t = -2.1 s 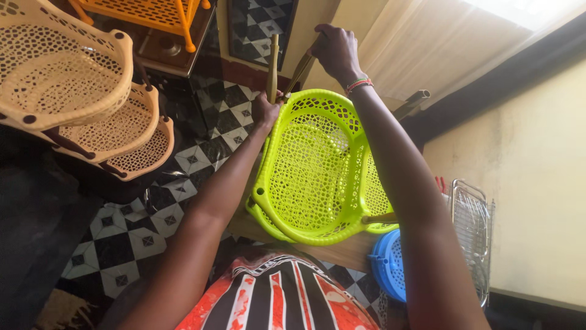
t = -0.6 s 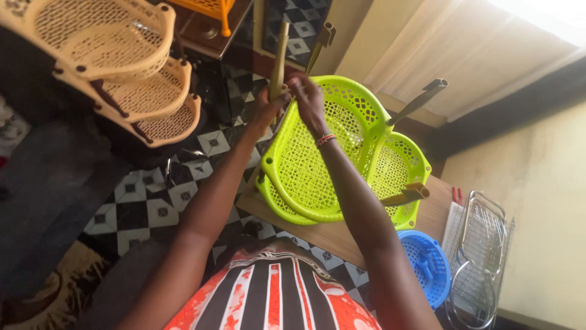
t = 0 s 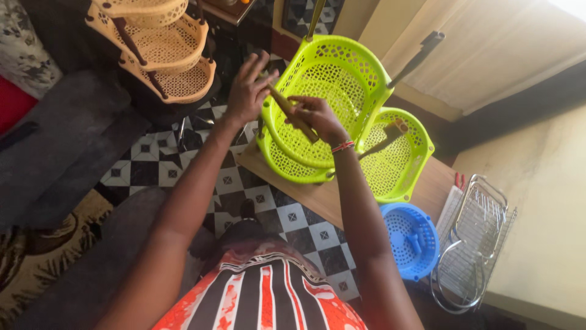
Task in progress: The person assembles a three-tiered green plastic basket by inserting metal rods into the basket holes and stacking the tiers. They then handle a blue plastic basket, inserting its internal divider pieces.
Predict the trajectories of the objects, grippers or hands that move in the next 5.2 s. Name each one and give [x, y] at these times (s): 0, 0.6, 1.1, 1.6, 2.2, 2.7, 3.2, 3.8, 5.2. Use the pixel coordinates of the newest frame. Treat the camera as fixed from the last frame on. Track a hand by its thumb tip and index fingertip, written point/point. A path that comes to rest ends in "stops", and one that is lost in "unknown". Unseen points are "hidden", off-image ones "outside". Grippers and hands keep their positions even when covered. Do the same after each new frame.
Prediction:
brown support rod: [293, 115] [289, 78] [281, 77] [260, 83] [272, 89] [270, 78] stops
green plastic basket tier: [392, 156] [392, 156] [392, 156] [392, 156] [392, 156] [392, 156] [392, 156] [408, 156] [486, 141]
left hand: [268, 90]/[277, 71] [273, 105]/[271, 92] [264, 112]/[266, 98] [260, 122]/[256, 100] [264, 123]/[258, 101] [324, 125]/[327, 127] [470, 152]/[475, 157] [388, 169]/[382, 161] [443, 175]/[436, 167]
right hand: [295, 111]/[289, 100] [278, 82]/[283, 74] [267, 86]/[275, 74] [250, 91]/[256, 82] [262, 102]/[264, 92] [353, 105]/[358, 90] [487, 140]/[499, 129] [436, 186]/[437, 181] [484, 208]/[495, 205]

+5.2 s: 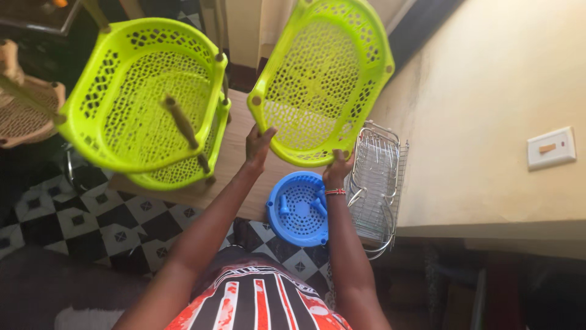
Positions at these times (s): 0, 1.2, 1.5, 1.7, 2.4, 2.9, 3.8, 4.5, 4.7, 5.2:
brown support rod: [27, 96] [27, 96] [27, 96] [27, 96] outside outside outside outside outside outside
green plastic basket tier: [317, 81] outside outside outside outside outside outside outside stops
left hand: [275, 131]/[272, 124] outside outside outside outside outside outside outside outside outside
right hand: [336, 150]/[348, 143] [115, 56]/[137, 24] [77, 49]/[105, 24] [81, 50]/[110, 28] [98, 77]/[103, 59] [102, 76]/[104, 66] [94, 87]/[112, 67] outside outside outside

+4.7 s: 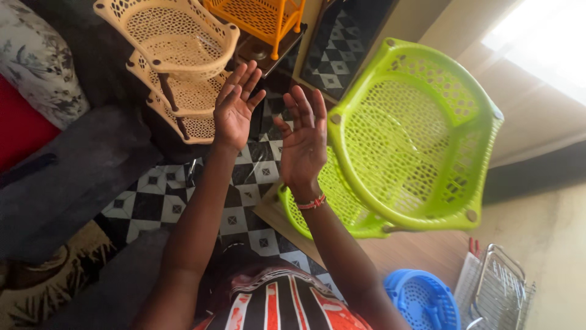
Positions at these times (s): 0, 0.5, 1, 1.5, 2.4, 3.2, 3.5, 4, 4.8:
brown support rod: [297, 136] [298, 129] [298, 129] [288, 132] [339, 190] stops
brown support rod: hidden [357, 76] [357, 76] [349, 79] [345, 97] [348, 105] stops
green plastic basket tier: [414, 138] [414, 138] [414, 138] [414, 138] [412, 117] [393, 93] [396, 103] [389, 105] [417, 117]
left hand: [236, 89]/[243, 65] [266, 47]/[276, 40] [337, 75]/[348, 66] [372, 61]/[386, 57] [359, 76]/[369, 73] [356, 75]/[371, 24] [349, 81]/[374, 62] [355, 70]/[364, 60] [384, 91]/[402, 91]
right hand: [324, 121]/[317, 91] [302, 85]/[318, 74] [304, 103]/[305, 98] [298, 128]/[293, 137] [356, 182]/[369, 193] [346, 154]/[359, 181] [352, 157]/[364, 157] [355, 153]/[361, 155] [398, 141]/[432, 155]

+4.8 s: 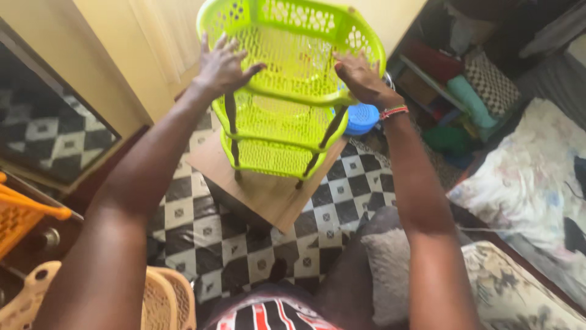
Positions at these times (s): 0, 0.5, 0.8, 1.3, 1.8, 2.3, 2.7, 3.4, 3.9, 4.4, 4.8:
green plastic basket tier: [291, 48] [298, 47] [295, 52] [295, 52] [295, 52] [295, 52] [295, 52] [293, 71] [298, 65] [297, 54] [297, 54]
left hand: [262, 68]/[245, 54] [269, 65]/[253, 56] [231, 33]/[228, 20] [244, 24]/[253, 25] [250, 16]/[263, 23] [246, 14]/[262, 26] [246, 5]/[265, 21] [271, 1]/[262, 14] outside/[266, 14] outside [221, 15]/outside
right hand: [337, 66]/[336, 46] [326, 87]/[321, 76] [380, 28]/[373, 26] [364, 68]/[357, 69] [358, 53]/[348, 53] [362, 49]/[349, 49] [366, 37]/[350, 37] [347, 22]/[354, 37] [341, 26]/[349, 32] [370, 34]/[373, 21] [380, 62]/[385, 50]

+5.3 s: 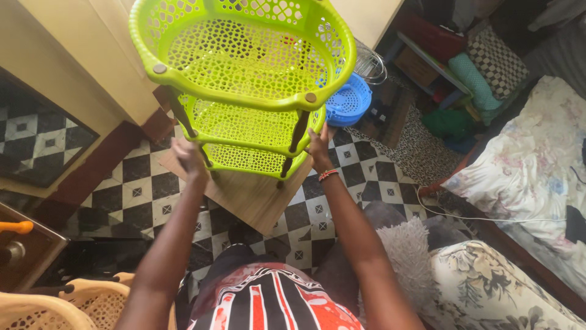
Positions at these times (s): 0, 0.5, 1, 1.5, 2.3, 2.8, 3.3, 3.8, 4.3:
brown support rod: [299, 130] [291, 133] [296, 145] [273, 152] [265, 156] hidden hidden hidden hidden
brown support rod: [179, 112] [177, 100] [176, 109] [157, 112] [163, 115] hidden hidden hidden hidden
green plastic basket tier: [245, 46] [250, 50] [256, 61] [240, 64] [245, 75] stops
green two-tier basket rack: [249, 131] [252, 132] [258, 141] [249, 148] [263, 145] stops
round blue plastic basket: [346, 99] [346, 99] [346, 99] [346, 99] [346, 99] [346, 99] [351, 94] [351, 101] [358, 131]
small blue plastic peg: hidden hidden hidden hidden hidden [360, 78] [360, 78] [360, 83] [374, 126]
left hand: [194, 131]/[181, 130] [220, 129]/[188, 126] [241, 140]/[222, 137] [239, 151]/[228, 149] [243, 160]/[241, 153] [315, 181]/[317, 182] [333, 122]/[326, 125] [329, 114]/[315, 126] [335, 147]/[329, 149]
right hand: [312, 130]/[323, 121] [312, 137]/[319, 133] [312, 139]/[312, 136] [328, 139]/[317, 139] [347, 136]/[342, 138] [358, 134]/[353, 137] [369, 112]/[374, 119] [361, 127]/[362, 124] [375, 155]/[376, 152]

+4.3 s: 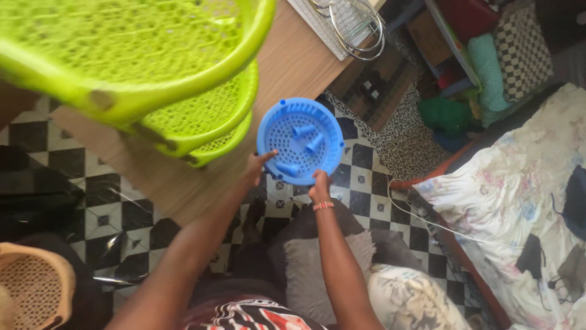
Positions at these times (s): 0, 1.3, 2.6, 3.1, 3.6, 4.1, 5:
brown support rod: hidden [167, 121] [287, 2] [292, 6] stops
green plastic basket tier: [128, 39] outside outside outside stops
green two-tier basket rack: [197, 115] [173, 77] [275, 4] stops
round blue plastic basket: [300, 141] [82, 225] [120, 117] [119, 109] [108, 101] [111, 103] [105, 105]
small blue plastic peg: [314, 144] [85, 247] [126, 107] [122, 105] [106, 97] [104, 98] [100, 101]
left hand: [270, 152]/[267, 150] [45, 275]/[47, 255] [104, 156]/[106, 152] [95, 144]/[99, 140] [80, 125]/[70, 127] [82, 127]/[82, 124] [81, 127]/[79, 119]
right hand: [315, 171]/[318, 166] [175, 151]/[180, 146] [266, 61]/[279, 62] [159, 118]/[164, 107] [158, 115]/[162, 94] [147, 120]/[140, 95] [151, 102]/[159, 98]

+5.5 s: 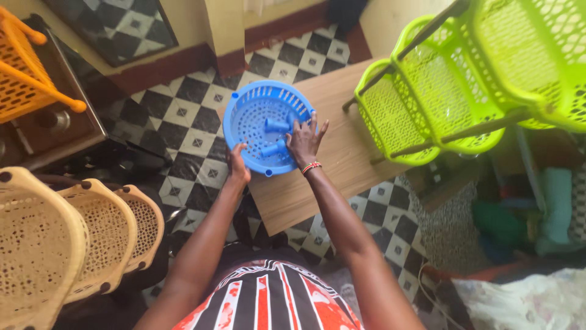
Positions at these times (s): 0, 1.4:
round blue plastic basket: [269, 126] [279, 91]
small blue plastic peg: [277, 126] [306, 153]
left hand: [245, 144]/[242, 134] [257, 130]/[249, 120]
right hand: [287, 134]/[296, 119] [317, 153]/[306, 159]

